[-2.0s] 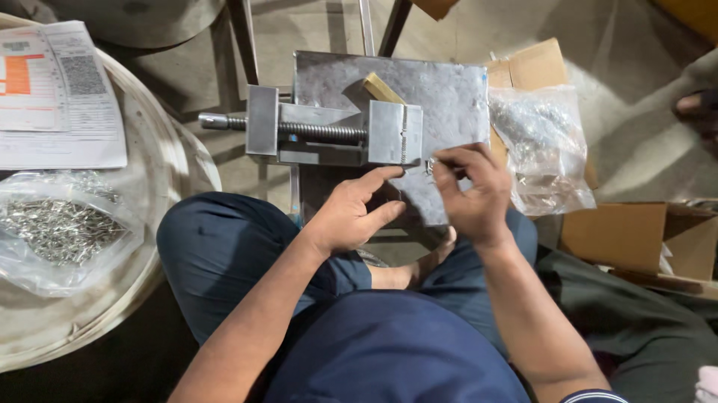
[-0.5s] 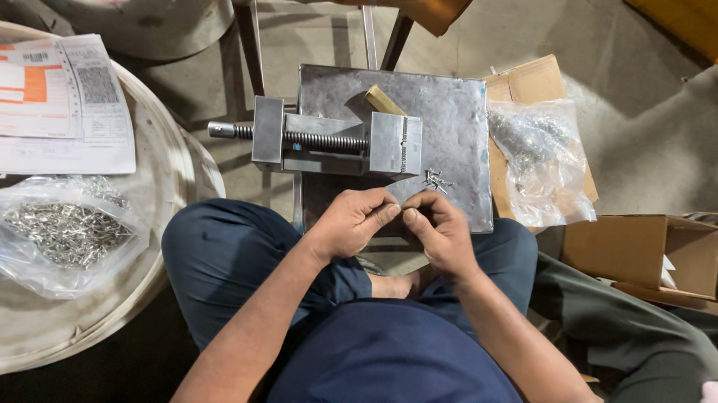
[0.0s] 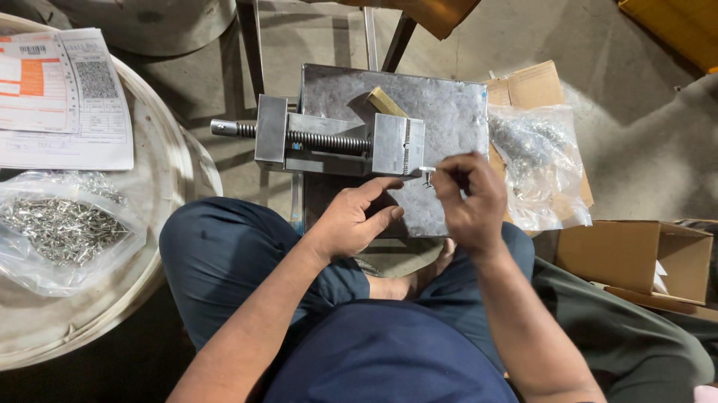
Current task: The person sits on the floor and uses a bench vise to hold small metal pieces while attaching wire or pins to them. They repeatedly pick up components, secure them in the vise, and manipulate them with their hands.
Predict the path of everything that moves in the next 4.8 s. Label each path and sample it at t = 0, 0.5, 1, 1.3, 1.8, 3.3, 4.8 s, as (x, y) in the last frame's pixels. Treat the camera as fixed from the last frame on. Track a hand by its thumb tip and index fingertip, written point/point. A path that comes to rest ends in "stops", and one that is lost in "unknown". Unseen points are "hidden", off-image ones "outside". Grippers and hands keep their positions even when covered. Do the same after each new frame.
thin wire pick: (430, 169) (416, 146) (415, 144) (414, 143) (413, 145) (447, 188) hidden
left hand: (398, 212)/(402, 185) (398, 214)/(402, 186) (398, 213)/(402, 187) (398, 212)/(403, 189) (399, 213)/(402, 193) (393, 219)/(394, 198) unknown
right hand: (437, 172)/(441, 169) (423, 149)/(428, 147) (423, 148)/(427, 145) (422, 147)/(426, 145) (419, 146)/(424, 142) (460, 199)/(460, 191) unknown

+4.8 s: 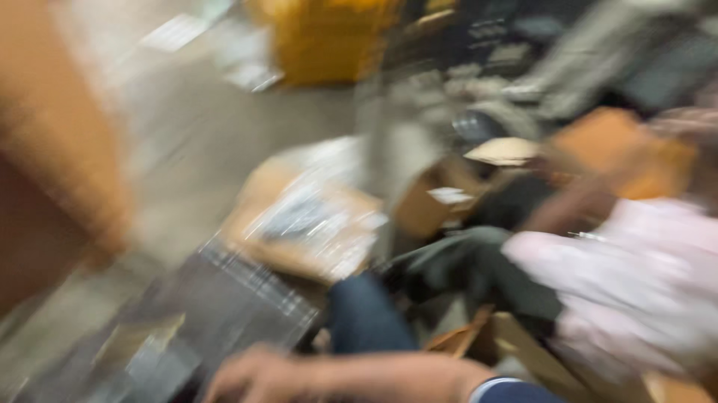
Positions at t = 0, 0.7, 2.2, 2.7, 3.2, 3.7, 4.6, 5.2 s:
steel bench vise: (151, 375) (151, 375) (151, 375) (151, 375) (151, 375) (137, 394) outside outside
thin wire pick: hidden (170, 348) (163, 351) (162, 351) (164, 355) (240, 324) (263, 313) (258, 309)

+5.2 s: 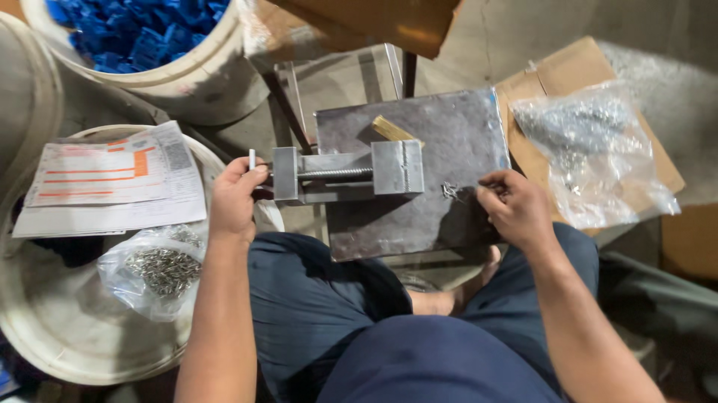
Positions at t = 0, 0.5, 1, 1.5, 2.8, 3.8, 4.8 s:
steel bench vise: (342, 174) (333, 156) (346, 150) (344, 148) (344, 161) (338, 156) (358, 157)
brass bar: (396, 131) (396, 131) (396, 131) (396, 131) (442, 135) (458, 104) (514, 188)
left hand: (263, 163)/(266, 157) (272, 132)/(267, 146) (275, 125)/(265, 139) (267, 114)/(269, 134) (410, 201)/(398, 130) (408, 191)/(404, 120) (393, 104)/(390, 115)
right hand: (480, 187)/(482, 182) (340, 172)/(340, 109) (350, 177)/(362, 92) (360, 182)/(354, 104) (451, 151)/(439, 123) (482, 36)/(471, 87) (578, 158)/(550, 189)

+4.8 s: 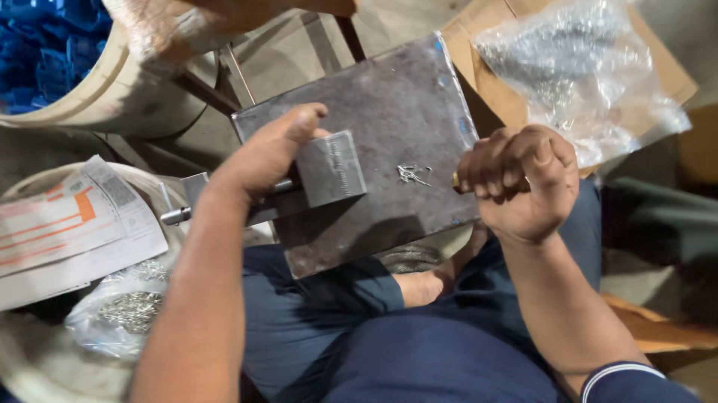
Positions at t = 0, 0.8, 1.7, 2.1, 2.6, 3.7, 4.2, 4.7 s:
steel bench vise: (280, 186) (281, 189) (281, 189) (281, 189) (270, 189) stops
brass bar: (477, 178) (492, 187) (484, 181) (469, 166) (321, 140) (325, 153) (314, 168) (309, 201)
left hand: (307, 110)/(321, 111) (340, 62)/(343, 103) (429, 60)/(406, 70) (377, 178)/(337, 93) (345, 206)/(325, 150) stops
right hand: (538, 149)/(513, 184) (558, 148)/(523, 186) (541, 132)/(515, 170) (520, 110)/(508, 142) (332, 57)/(353, 112) (334, 86)/(353, 135) (321, 111)/(349, 147) (349, 138)/(367, 165)

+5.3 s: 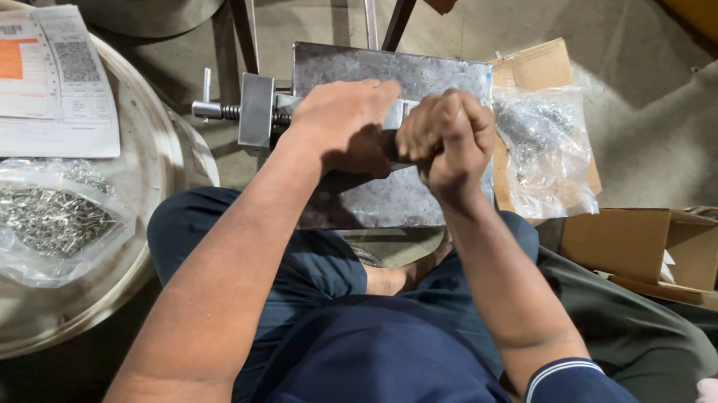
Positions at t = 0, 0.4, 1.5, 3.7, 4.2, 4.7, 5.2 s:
steel bench vise: (319, 119) (320, 122) (318, 126) (326, 119) (325, 128) (321, 131) (330, 132)
brass bar: (406, 143) (426, 129) (486, 126) (358, 106) stops
left hand: (381, 168)/(384, 107) (381, 166)/(383, 107) (402, 166)/(383, 103) unknown
right hand: (454, 110)/(442, 141) (461, 90)/(444, 130) (513, 94)/(504, 91) (354, 128)/(382, 68) (378, 148)/(419, 72) (472, 184)/(500, 151) (424, 205)/(474, 133)

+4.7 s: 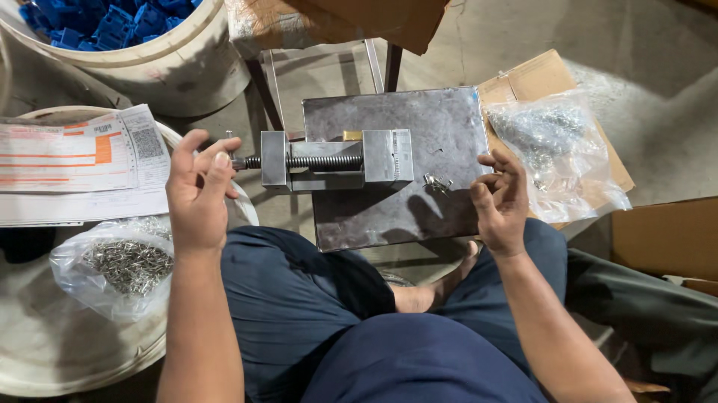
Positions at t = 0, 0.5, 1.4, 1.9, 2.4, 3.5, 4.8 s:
bunch of small metal pins: (395, 154) (395, 154) (394, 198) (398, 198) (401, 205) (351, 225) hidden
left hand: (224, 160)/(207, 132) (288, 206)/(323, 209) (348, 165)/(411, 177) (356, 165)/(414, 179) (403, 190)/(411, 191) (342, 212)/(354, 219) (139, 262)/(139, 264)
right hand: (474, 187)/(496, 154) (428, 211)/(459, 140) (399, 220)/(407, 142) (410, 243)/(427, 171) (466, 226)/(478, 190) (474, 206)/(478, 188) (479, 181)/(475, 177)

